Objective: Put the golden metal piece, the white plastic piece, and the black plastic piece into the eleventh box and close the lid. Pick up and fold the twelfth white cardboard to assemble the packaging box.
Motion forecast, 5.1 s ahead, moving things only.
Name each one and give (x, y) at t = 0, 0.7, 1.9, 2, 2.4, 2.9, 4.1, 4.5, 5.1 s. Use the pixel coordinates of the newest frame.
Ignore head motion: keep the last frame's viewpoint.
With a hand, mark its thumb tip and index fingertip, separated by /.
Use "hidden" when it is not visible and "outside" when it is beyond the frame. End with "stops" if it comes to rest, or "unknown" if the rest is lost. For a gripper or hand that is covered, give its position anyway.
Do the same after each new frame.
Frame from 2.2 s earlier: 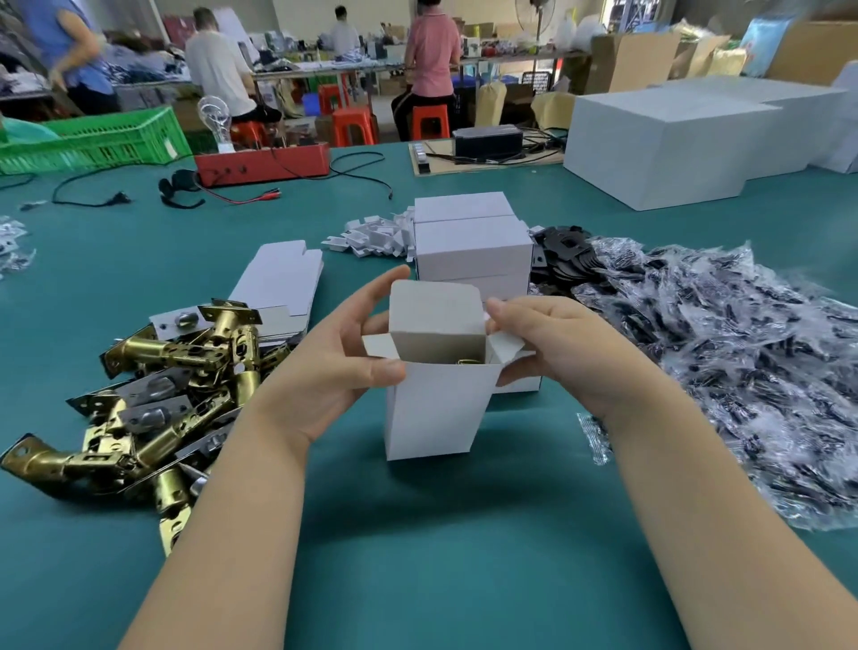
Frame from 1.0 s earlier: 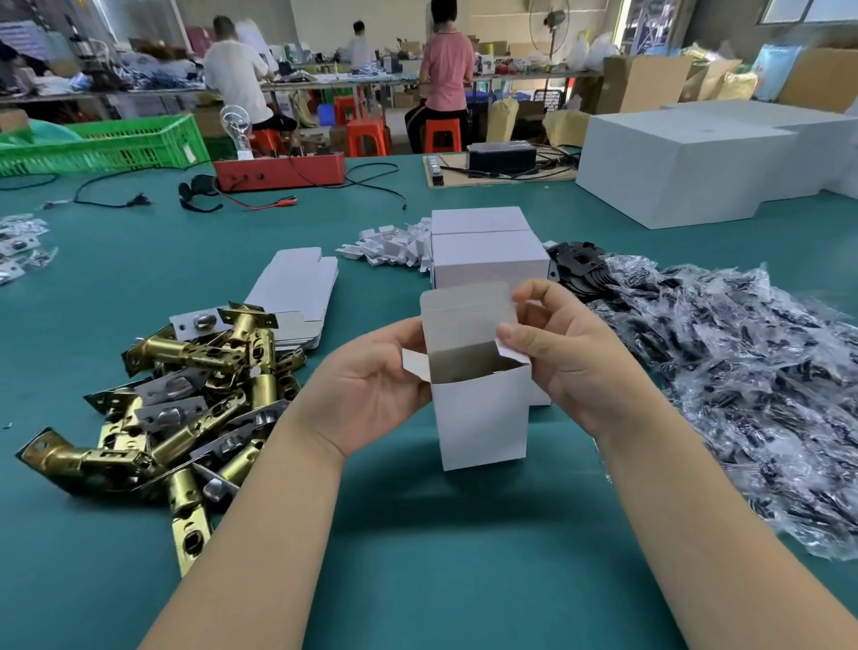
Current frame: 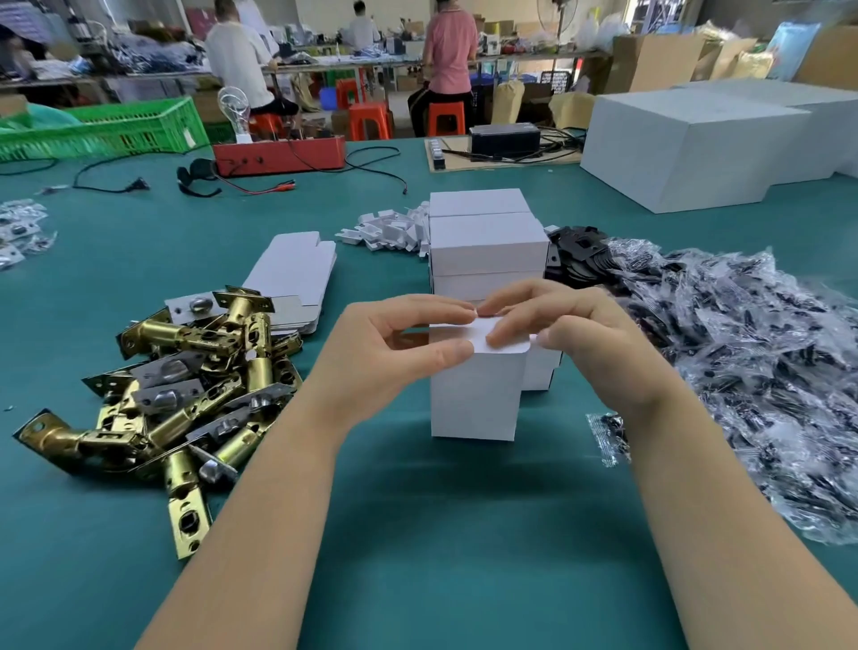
white cardboard box: (477, 379) (478, 379) (474, 378) (470, 370) (500, 313) (496, 316) stops
white cardboard box blank: (291, 269) (291, 269) (291, 269) (291, 269) (291, 269) (291, 269) (291, 269) (289, 267) (334, 231)
left hand: (467, 348)/(476, 319) (458, 327)/(477, 311) (456, 335)/(462, 306) (440, 312)/(445, 300) (447, 324)/(446, 311) (457, 327)/(474, 320) (406, 298)/(439, 303) (356, 291)/(339, 267) (326, 258)/(331, 255)
right hand: (532, 340)/(495, 346) (509, 299)/(479, 309) (490, 340)/(470, 298) (488, 386)/(469, 295) (542, 286)/(551, 290) (521, 291)/(515, 280) (574, 281)/(515, 287) (552, 278)/(507, 280) (561, 275)/(512, 275)

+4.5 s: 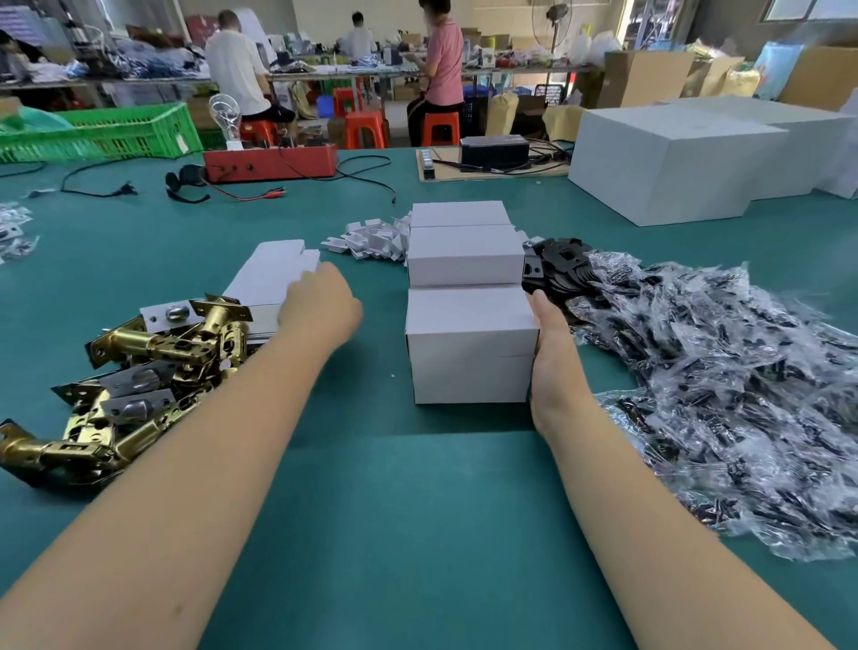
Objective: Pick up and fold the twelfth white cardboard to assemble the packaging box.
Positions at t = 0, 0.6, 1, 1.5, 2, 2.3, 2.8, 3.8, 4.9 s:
white cardboard box blank: (269, 276) (316, 240) (339, 250) (358, 343) (389, 384) (384, 416) (400, 386) (427, 375) (468, 442)
left hand: (338, 300)/(322, 276) (308, 267)/(313, 264) (300, 280)/(294, 245) (360, 288)/(444, 302) (474, 370)/(489, 339) (429, 366)/(494, 375) (418, 331)/(434, 328) (416, 315)/(370, 246) (406, 319)/(443, 302)
right hand: (530, 291)/(487, 291) (538, 288)/(491, 287) (531, 290)/(540, 256) (398, 378)/(396, 301) (416, 350)/(433, 280) (466, 328)/(446, 305) (444, 319)/(475, 292) (448, 336)/(467, 244) (454, 348)/(433, 333)

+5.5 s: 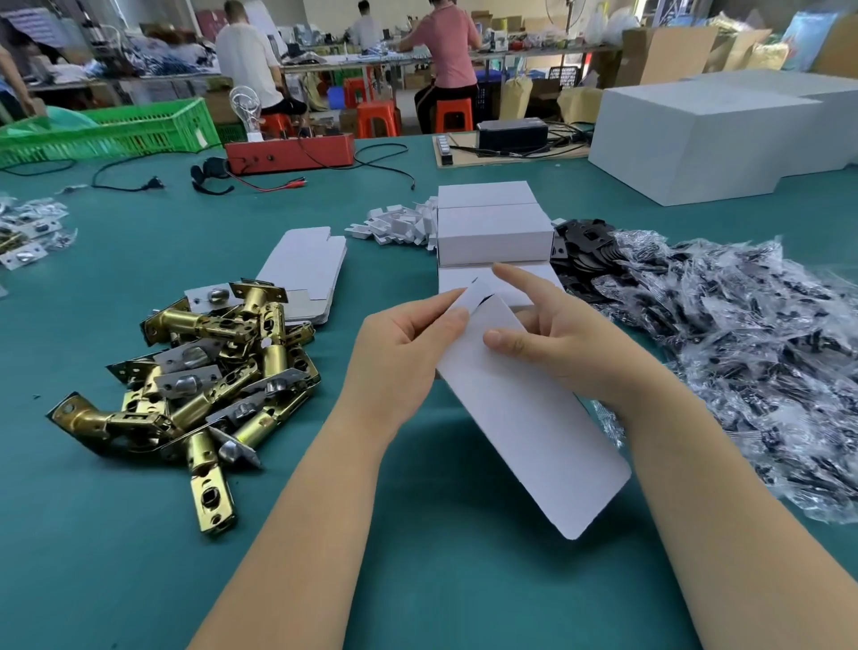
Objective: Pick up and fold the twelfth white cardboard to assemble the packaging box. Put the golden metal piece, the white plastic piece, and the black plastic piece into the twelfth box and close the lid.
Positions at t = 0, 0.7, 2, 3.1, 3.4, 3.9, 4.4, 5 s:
white cardboard box blank: (526, 402) (536, 407) (485, 358) (500, 395) (500, 401) (465, 360) (482, 365) (471, 371)
golden metal latch: (196, 324) (196, 324) (196, 324) (196, 324) (196, 324) (196, 324) (224, 312) (214, 261)
left hand: (464, 308)/(491, 287) (470, 315)/(504, 290) (434, 310)/(459, 329) (453, 325)/(456, 293) (445, 323)/(462, 327) (397, 322)/(424, 291) (255, 314)/(254, 283) (228, 248)/(227, 227)
right hand: (479, 334)/(493, 256) (491, 331)/(496, 260) (520, 279)/(483, 304) (499, 334)/(483, 308) (486, 391)/(482, 349) (435, 376)/(460, 330) (462, 363)/(494, 323) (446, 373)/(472, 323)

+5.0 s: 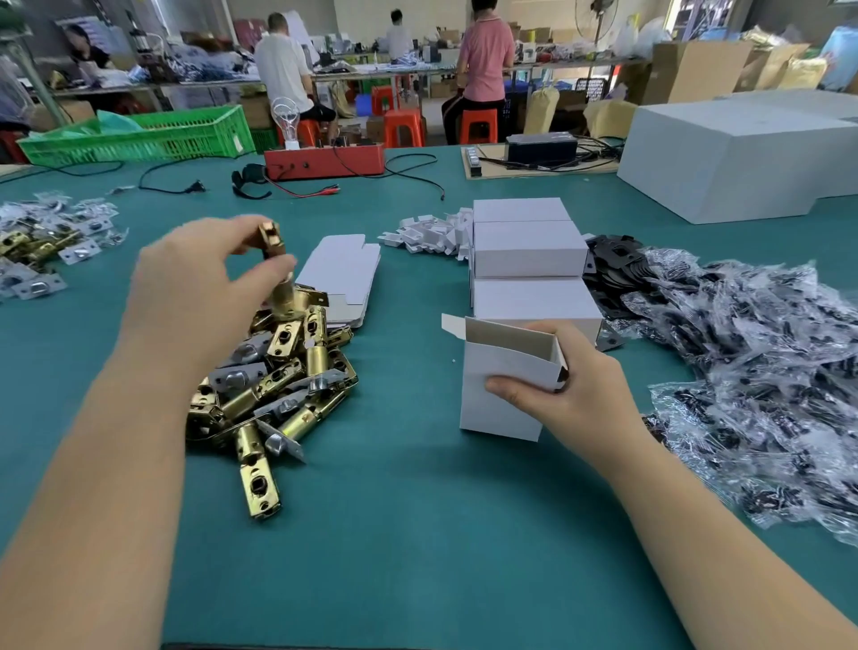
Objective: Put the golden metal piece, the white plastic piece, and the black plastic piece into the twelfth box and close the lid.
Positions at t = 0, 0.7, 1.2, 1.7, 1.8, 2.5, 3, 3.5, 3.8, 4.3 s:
white cardboard box blank: (508, 379) (515, 388) (523, 382) (508, 371) (506, 370) (503, 361) (505, 370) stops
golden metal latch: (279, 268) (520, 299) (514, 307) (500, 334) (496, 335) (490, 331) (501, 327) (496, 332) (492, 334) hidden
white plastic piece: hidden hidden hidden hidden hidden hidden (426, 270) (404, 281) (472, 288) (505, 332)
left hand: (289, 256)/(289, 236) (521, 262)/(499, 251) (514, 277)/(488, 241) (438, 238)/(433, 254) (435, 246)/(431, 252) (424, 254)/(422, 241) (429, 287)/(410, 302) (425, 291)/(403, 270) (453, 303)/(478, 262) (509, 320)/(503, 301)
right hand: (484, 380)/(510, 334) (480, 375)/(510, 327) (491, 377)/(507, 327) (492, 370)/(509, 329) (489, 366)/(506, 329) (494, 353)/(508, 332) (495, 351)/(513, 326) (497, 355)/(515, 328) (489, 355)/(505, 328) (492, 368)/(492, 328)

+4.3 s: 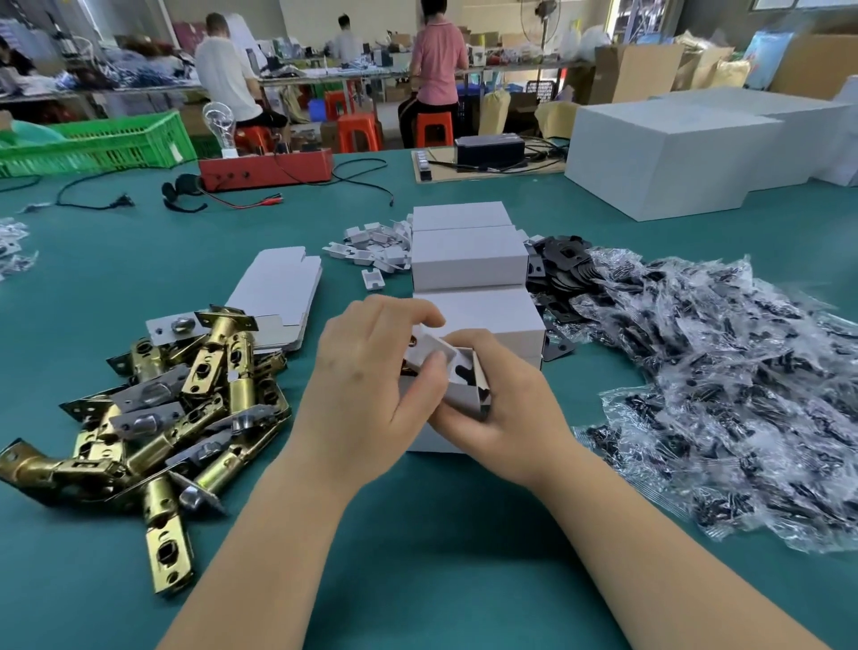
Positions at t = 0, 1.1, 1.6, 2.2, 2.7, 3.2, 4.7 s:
white cardboard box blank: (445, 399) (451, 406) (447, 404) (444, 409) (445, 405) (460, 418) (459, 411)
golden metal latch: hidden hidden hidden hidden (423, 357) hidden (430, 378)
black plastic plate: (556, 347) (553, 356) (515, 348) (438, 331) hidden hidden hidden
left hand: (439, 343)/(435, 319) (434, 343)/(453, 337) (432, 351)/(447, 337) (415, 356)/(446, 335) (410, 382)/(449, 332) (432, 422)/(441, 402) (430, 411)/(426, 340)
right hand: (426, 395)/(426, 349) (537, 355)/(551, 342) (579, 342)/(572, 365) (463, 301)/(448, 304) (470, 322)/(463, 329) (619, 406)/(614, 391) (455, 364)/(442, 328)

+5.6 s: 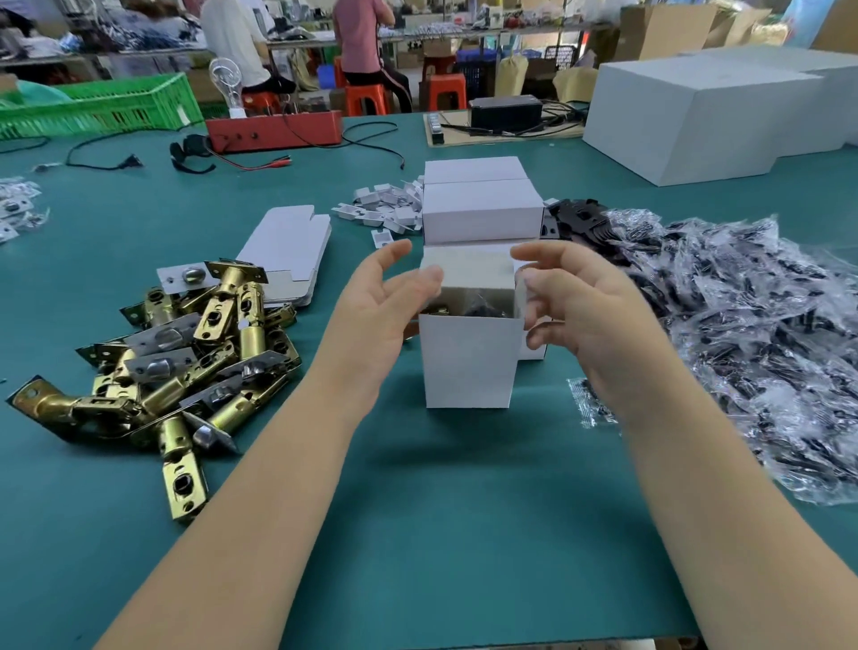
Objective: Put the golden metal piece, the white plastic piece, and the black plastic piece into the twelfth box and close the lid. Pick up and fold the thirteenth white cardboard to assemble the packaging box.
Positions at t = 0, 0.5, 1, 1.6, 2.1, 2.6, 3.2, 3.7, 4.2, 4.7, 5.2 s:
white cardboard box blank: (471, 343) (471, 348) (470, 347) (472, 352) (472, 357) (471, 338) (475, 254) (491, 243) stops
left hand: (433, 273)/(422, 243) (432, 311)/(462, 297) (439, 295)/(456, 273) (436, 304)/(451, 282) (446, 312)/(460, 291) (444, 296)/(450, 262) (402, 273)/(420, 219) (457, 323)/(442, 231) (457, 314)/(465, 258) (372, 278)/(380, 267) (304, 273)/(319, 247)
right hand: (518, 282)/(509, 255) (523, 301)/(476, 276) (485, 289)/(476, 266) (490, 294)/(475, 277) (492, 325)/(472, 284) (486, 298)/(514, 225) (541, 254)/(533, 219) (536, 252)/(549, 217) (552, 245)/(525, 228) (558, 242)/(518, 234) (563, 247)/(532, 237)

